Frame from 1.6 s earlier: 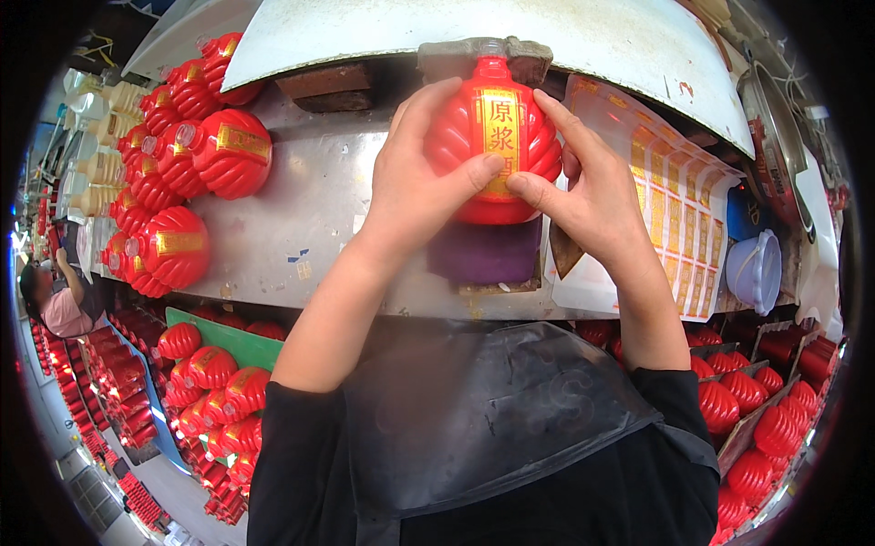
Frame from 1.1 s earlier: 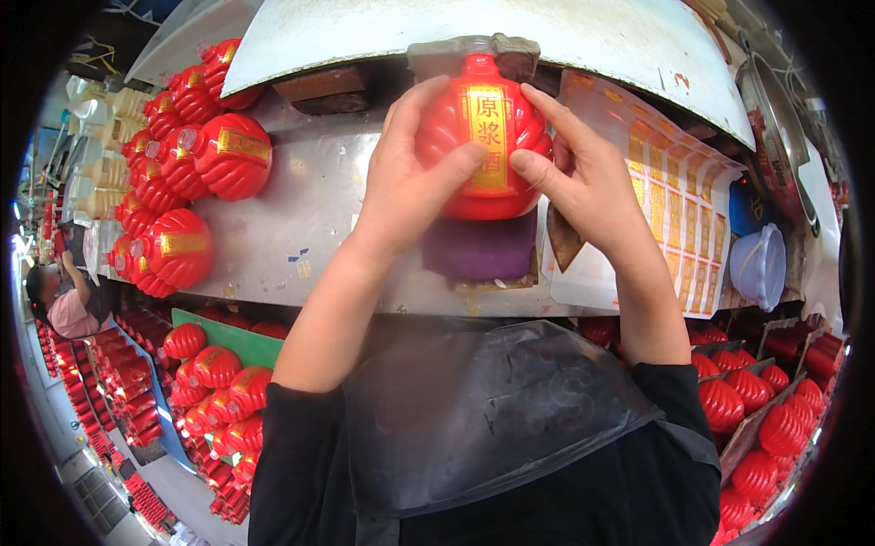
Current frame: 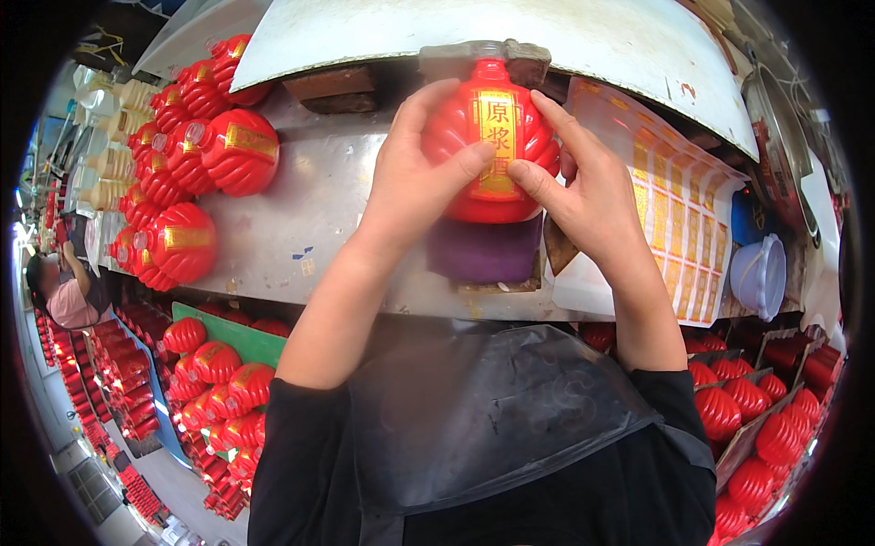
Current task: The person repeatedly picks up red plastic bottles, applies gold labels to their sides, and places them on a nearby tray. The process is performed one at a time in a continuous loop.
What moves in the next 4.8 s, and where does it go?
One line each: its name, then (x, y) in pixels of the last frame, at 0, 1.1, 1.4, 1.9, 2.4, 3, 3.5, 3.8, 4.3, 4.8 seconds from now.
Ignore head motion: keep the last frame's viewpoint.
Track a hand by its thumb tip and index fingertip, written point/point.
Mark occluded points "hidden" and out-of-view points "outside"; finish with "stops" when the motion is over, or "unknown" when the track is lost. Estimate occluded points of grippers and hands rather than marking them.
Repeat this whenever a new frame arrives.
red ribbed plastic bottle: (491, 147) (494, 147) (494, 147) (496, 149) (496, 155) (498, 149) (497, 152) (497, 154) (499, 149) (501, 169)
flat brown scraper: (559, 246) (579, 228) (566, 216) (568, 219) (501, 120) (500, 192) (516, 63) (497, 73) (497, 207) (536, 90)
left hand: (487, 144)/(455, 87) (502, 163)/(448, 81) (506, 172)/(462, 73) (504, 179)/(488, 98) (500, 174)/(479, 89) (469, 132)/(461, 79) (475, 142)/(461, 71) (489, 127)/(463, 73) (477, 92)/(476, 89) (509, 173)/(476, 98)
right hand: (513, 167)/(540, 95) (535, 142)/(537, 87) (521, 151)/(507, 102) (520, 160)/(509, 98) (526, 112)/(509, 79) (522, 233)/(506, 221) (517, 67)/(507, 35) (500, 61)/(492, 41) (519, 224)/(507, 216) (544, 90)/(536, 51)

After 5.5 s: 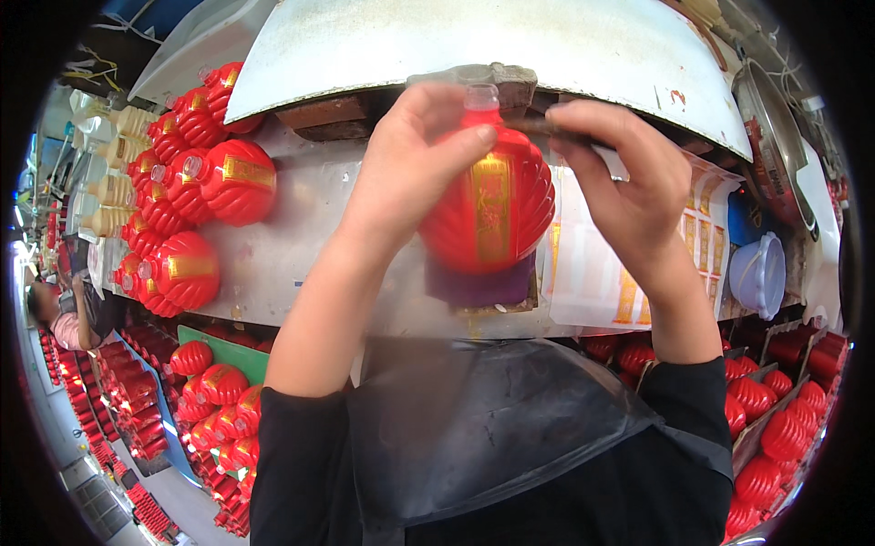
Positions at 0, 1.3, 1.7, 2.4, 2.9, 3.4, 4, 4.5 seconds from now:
red ribbed plastic bottle: (488, 197) (485, 190) (487, 183) (482, 174) stops
flat brown scraper: (550, 130) (540, 141) (549, 126) (550, 281) (557, 278) (559, 279) (553, 282) (501, 135)
left hand: (487, 132)/(471, 97) (443, 114)/(460, 98) (445, 106)/(459, 98) (471, 198)/(425, 140) (470, 197)/(427, 141) (452, 194)/(420, 142) (487, 204)/(421, 140) (487, 206)/(421, 140)
right hand: (551, 149)/(545, 127) (530, 148)/(526, 104) (554, 113)/(557, 91) (537, 200)/(541, 158) (518, 201)/(537, 138) (519, 204)/(538, 133) (517, 210)/(534, 141) (515, 133)/(514, 111)

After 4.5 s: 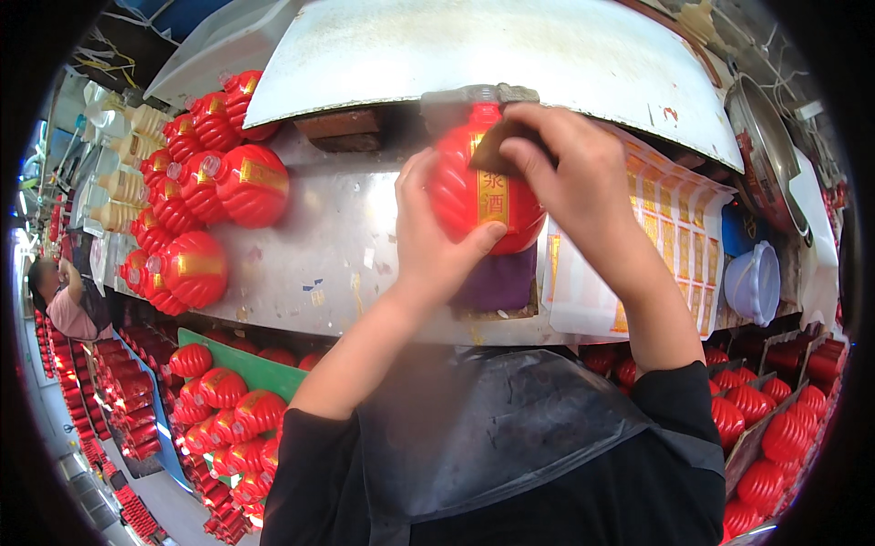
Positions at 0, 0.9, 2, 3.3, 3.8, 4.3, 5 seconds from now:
red ribbed plastic bottle: (488, 184) (497, 211) (367, 244) (226, 274) stops
red ribbed plastic bottle: hidden hidden hidden (703, 532) (821, 344) (773, 156) (767, 149)
flat brown scraper: (506, 149) (526, 178) (612, 196) hidden hidden hidden hidden
left hand: (491, 215)/(431, 153) (470, 173)/(476, 136) (330, 227)/(320, 210) (227, 172)/(211, 150) (263, 221)/(254, 201) (280, 260)/(275, 242) (388, 230)/(386, 207)
right hand: (519, 147)/(518, 126) (534, 168)/(534, 133) (627, 183)/(614, 161) unknown

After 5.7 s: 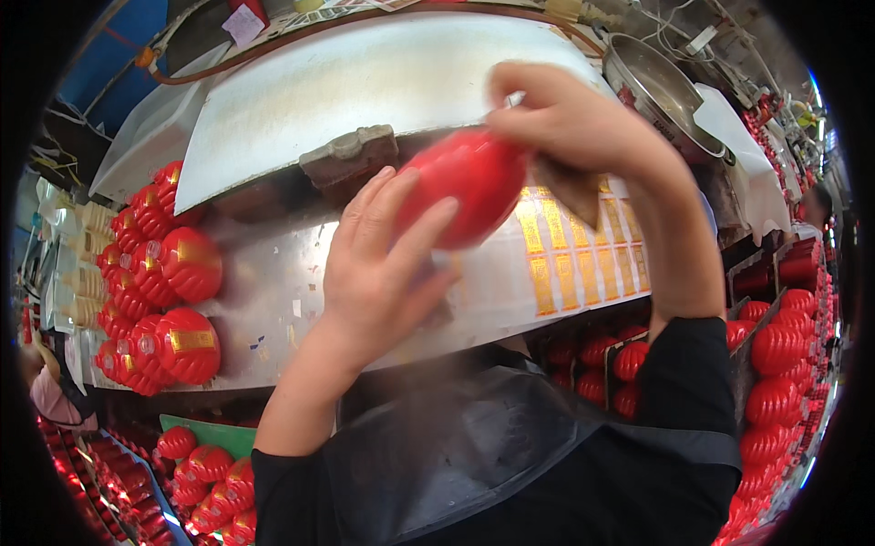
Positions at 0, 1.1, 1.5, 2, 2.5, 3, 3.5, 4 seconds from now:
red ribbed plastic bottle: (462, 184) (376, 222) stops
flat brown scraper: (574, 191) (564, 331) (439, 254) (437, 247) (435, 242) (455, 265) (453, 260) (464, 252)
gold label with red characters: hidden (528, 289) (374, 183) (377, 222) (377, 220) stops
left hand: (431, 267)/(433, 202) (344, 212)/(334, 183) (347, 210)/(329, 171) (379, 215)/(335, 176) (388, 247)/(330, 188) (367, 228)/(337, 188) (373, 224)/(338, 187) (364, 229)/(358, 184)
right hand: (509, 114)/(514, 112) (528, 285)/(525, 290) (409, 209)/(392, 203) (405, 261)/(389, 231) (391, 209)/(368, 176) (391, 232)/(383, 166) (386, 226)/(377, 163) (392, 219)/(377, 166)

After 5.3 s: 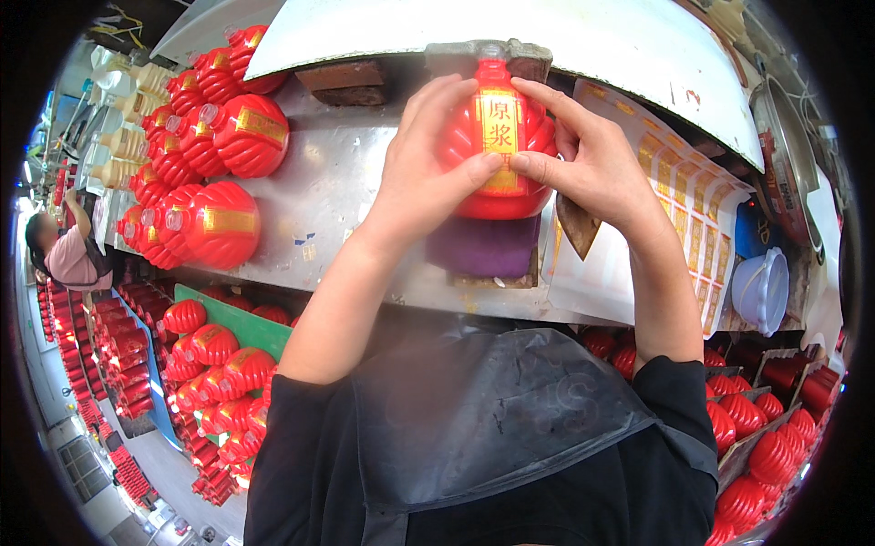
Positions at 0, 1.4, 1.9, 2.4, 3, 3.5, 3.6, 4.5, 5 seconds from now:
red ribbed plastic bottle: (496, 145) (499, 147) (495, 147) (498, 144) (497, 148) (500, 153) (499, 154) (506, 172) (497, 161)
flat brown scraper: (577, 227) (579, 207) (502, 125) (498, 207) (499, 94) (542, 80) (537, 87) (526, 104) (533, 150)
gold label with red characters: (499, 139) (503, 144) (500, 143) (499, 136) (503, 155) (505, 150) (503, 150) (510, 188) (506, 171)
left hand: (501, 162)/(469, 86) (503, 174)/(490, 96) (484, 143)/(474, 83) (443, 109)/(474, 77) (497, 148)/(465, 70) (492, 104)/(476, 82) (483, 94)/(477, 87) (519, 169)/(482, 93) (495, 102)/(480, 94)
right hand: (511, 161)/(518, 82) (528, 119)/(518, 80) (535, 151)/(517, 138) (520, 236)/(508, 222) (500, 82)/(481, 55) (543, 80)/(532, 58) (546, 110)/(535, 83) (534, 112)/(523, 68) (543, 183)/(543, 172)

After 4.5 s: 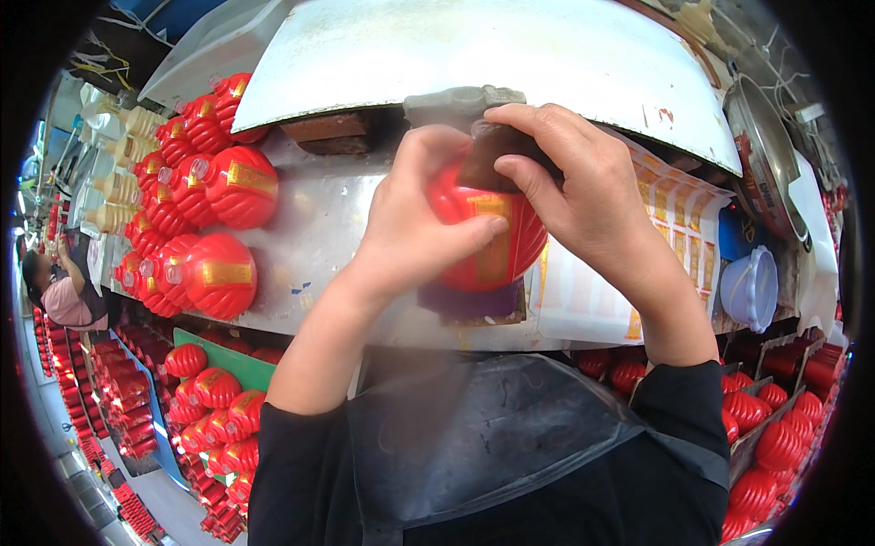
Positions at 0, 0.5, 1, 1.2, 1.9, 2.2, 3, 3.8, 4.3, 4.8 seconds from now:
red ribbed plastic bottle: (487, 221) (479, 211) (479, 205) (480, 214) (338, 191) (283, 185) stops
red ribbed plastic bottle: hidden hidden hidden hidden hidden hidden (788, 415) (768, 169) (768, 161) (768, 127)
flat brown scraper: (500, 157) (510, 200) (518, 193) (521, 190) (677, 307) hidden hidden hidden hidden (816, 216)
gold label with red characters: (491, 236) (487, 220) (485, 208) (493, 226) (348, 195) (299, 184) stops
left hand: (498, 217)/(459, 143) (472, 151)/(458, 144) (447, 140)/(446, 137) (451, 153)/(452, 142) (289, 166)/(275, 144) (250, 155)/(242, 148) (230, 143)/(224, 126) (373, 216)/(378, 194) (408, 236)/(415, 220) (506, 259)/(529, 220)
right hand: (509, 162)/(496, 122) (522, 228)/(520, 223) (493, 262)/(475, 244) (519, 184)/(521, 148) (696, 274)/(680, 271) (805, 414)/(804, 419) unknown

